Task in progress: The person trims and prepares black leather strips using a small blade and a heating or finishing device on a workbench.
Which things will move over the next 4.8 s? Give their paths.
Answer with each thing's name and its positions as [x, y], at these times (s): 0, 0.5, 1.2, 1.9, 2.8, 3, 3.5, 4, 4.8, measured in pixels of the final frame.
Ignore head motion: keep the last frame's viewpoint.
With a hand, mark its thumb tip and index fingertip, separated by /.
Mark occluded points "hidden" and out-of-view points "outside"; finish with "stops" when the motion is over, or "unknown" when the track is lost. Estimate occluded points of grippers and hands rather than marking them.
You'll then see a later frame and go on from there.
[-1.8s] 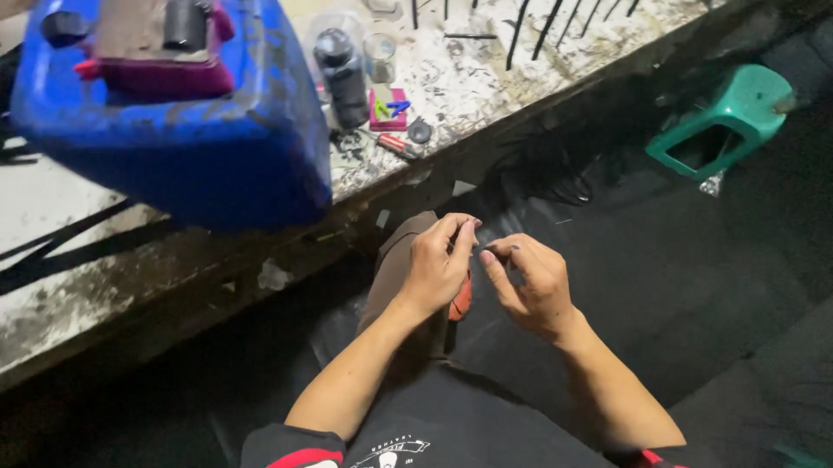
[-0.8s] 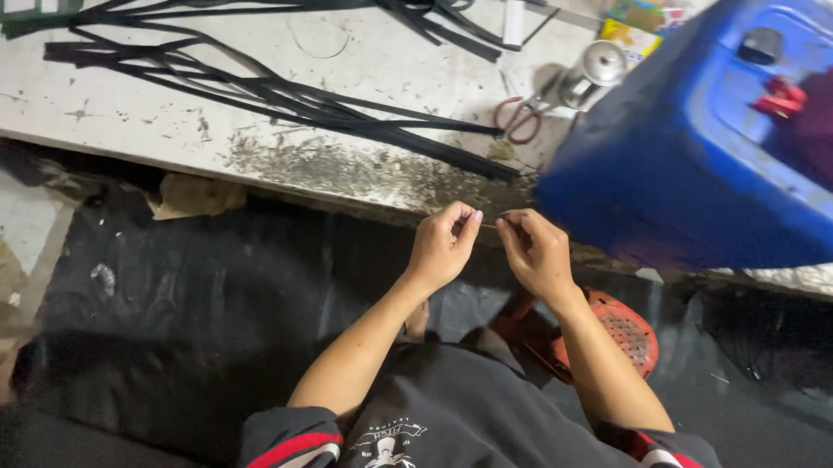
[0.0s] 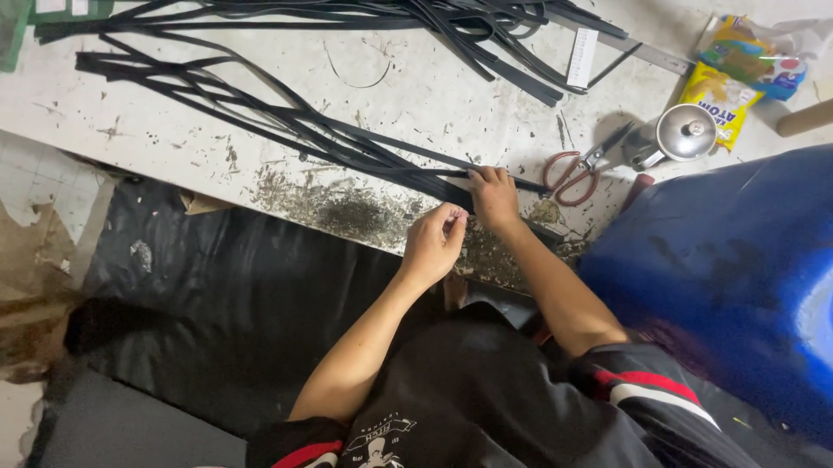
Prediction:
small bundle of black leather strips: [310, 133] [322, 128] [320, 136] [332, 137] stops
single black leather strip: hidden hidden hidden [631, 275] hidden hidden outside outside outside
left hand: [463, 219]/[464, 217] [481, 185]/[487, 160] [540, 240]/[555, 222] [615, 276]/[628, 271] outside outside outside outside outside
right hand: [472, 190]/[470, 175] [489, 191]/[491, 188] [589, 267]/[618, 257] [667, 308]/[681, 316] outside outside outside outside outside

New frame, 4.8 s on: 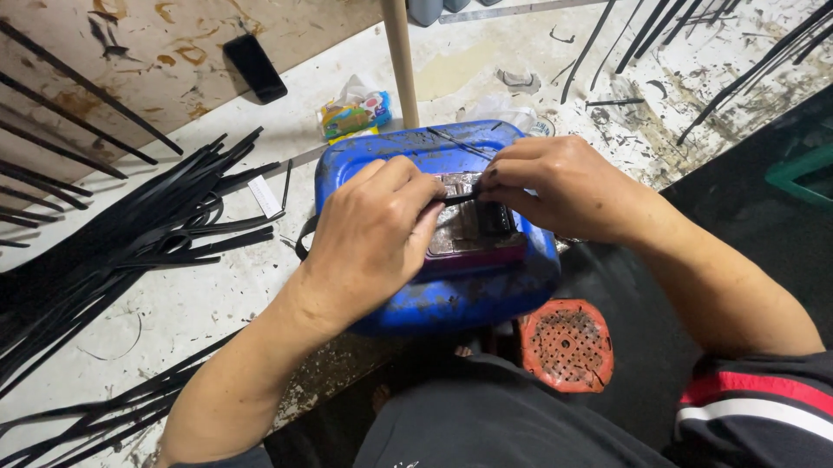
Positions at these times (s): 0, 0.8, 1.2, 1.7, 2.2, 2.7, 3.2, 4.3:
single black leather strip: [452, 200] [330, 218] [331, 219] [336, 220] [339, 222] [343, 218] [348, 220] [487, 199]
left hand: [437, 209]/[435, 199] [455, 202]/[453, 206] [469, 202]/[465, 207] stops
right hand: [484, 193]/[490, 193] [511, 195]/[524, 197] [505, 189]/[518, 195] [509, 189]/[521, 198] [524, 192]/[533, 195] [544, 193]/[556, 193] [539, 194]/[551, 193] [533, 194]/[547, 196]

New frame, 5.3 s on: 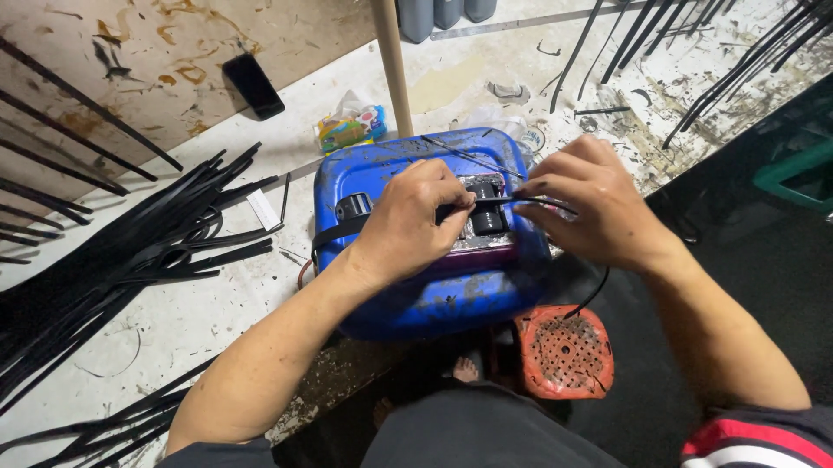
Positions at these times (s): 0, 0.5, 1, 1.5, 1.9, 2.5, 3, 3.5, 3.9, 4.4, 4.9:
single black leather strip: [484, 203] [484, 202] [491, 202] [503, 201] [504, 202] [505, 200] [493, 204] [502, 205] [501, 203] [514, 202] [512, 201]
right hand: [514, 204]/[526, 201] [500, 198]/[515, 204] [514, 200]/[529, 204] [538, 206]/[557, 202] [534, 207]/[551, 204] [512, 212]/[517, 196] [500, 202]/[516, 203] [517, 208]/[535, 203] [518, 213]/[532, 203] [540, 210]/[559, 207] [519, 214]/[526, 201]

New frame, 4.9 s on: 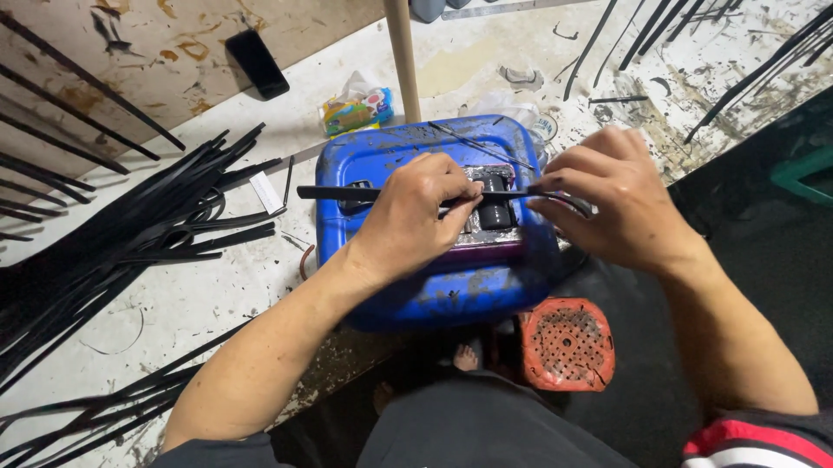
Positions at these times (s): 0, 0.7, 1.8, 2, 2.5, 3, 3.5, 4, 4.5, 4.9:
single black leather strip: [521, 194] [529, 196] [526, 196] [516, 194] [511, 192] [492, 180] [524, 182] [528, 179] [554, 183] [562, 279]
left hand: [474, 198]/[466, 206] [477, 200]/[469, 203] [476, 200]/[478, 200] [468, 192]/[472, 196] [494, 183]/[491, 169] [466, 189]/[461, 181] [497, 179]/[473, 185] [499, 182]/[488, 190] [525, 191]/[519, 174] [562, 294]/[542, 302]
right hand: [528, 207]/[535, 194] [549, 200]/[571, 203] [543, 196]/[555, 198] [527, 196]/[537, 197] [523, 190]/[544, 187] [507, 186]/[528, 182] [540, 184]/[560, 177] [545, 167]/[576, 184] [581, 180]/[620, 200] [568, 295]/[606, 317]

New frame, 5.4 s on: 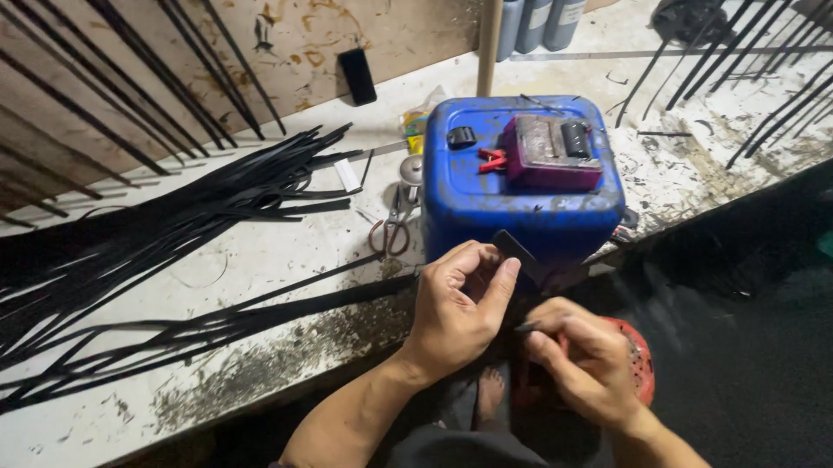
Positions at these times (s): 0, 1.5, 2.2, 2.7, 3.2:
single black leather strip: [534, 276] [366, 381] [384, 390] [385, 397] [391, 403]
left hand: [514, 261]/[505, 284] [395, 388]/[396, 390] [399, 397]/[400, 401] [376, 407]/[379, 410] [403, 407]/[407, 412]
right hand: [531, 336]/[533, 344] [442, 361]/[437, 369] [428, 379]/[423, 371] [451, 376]/[443, 366] [432, 391]/[427, 382]

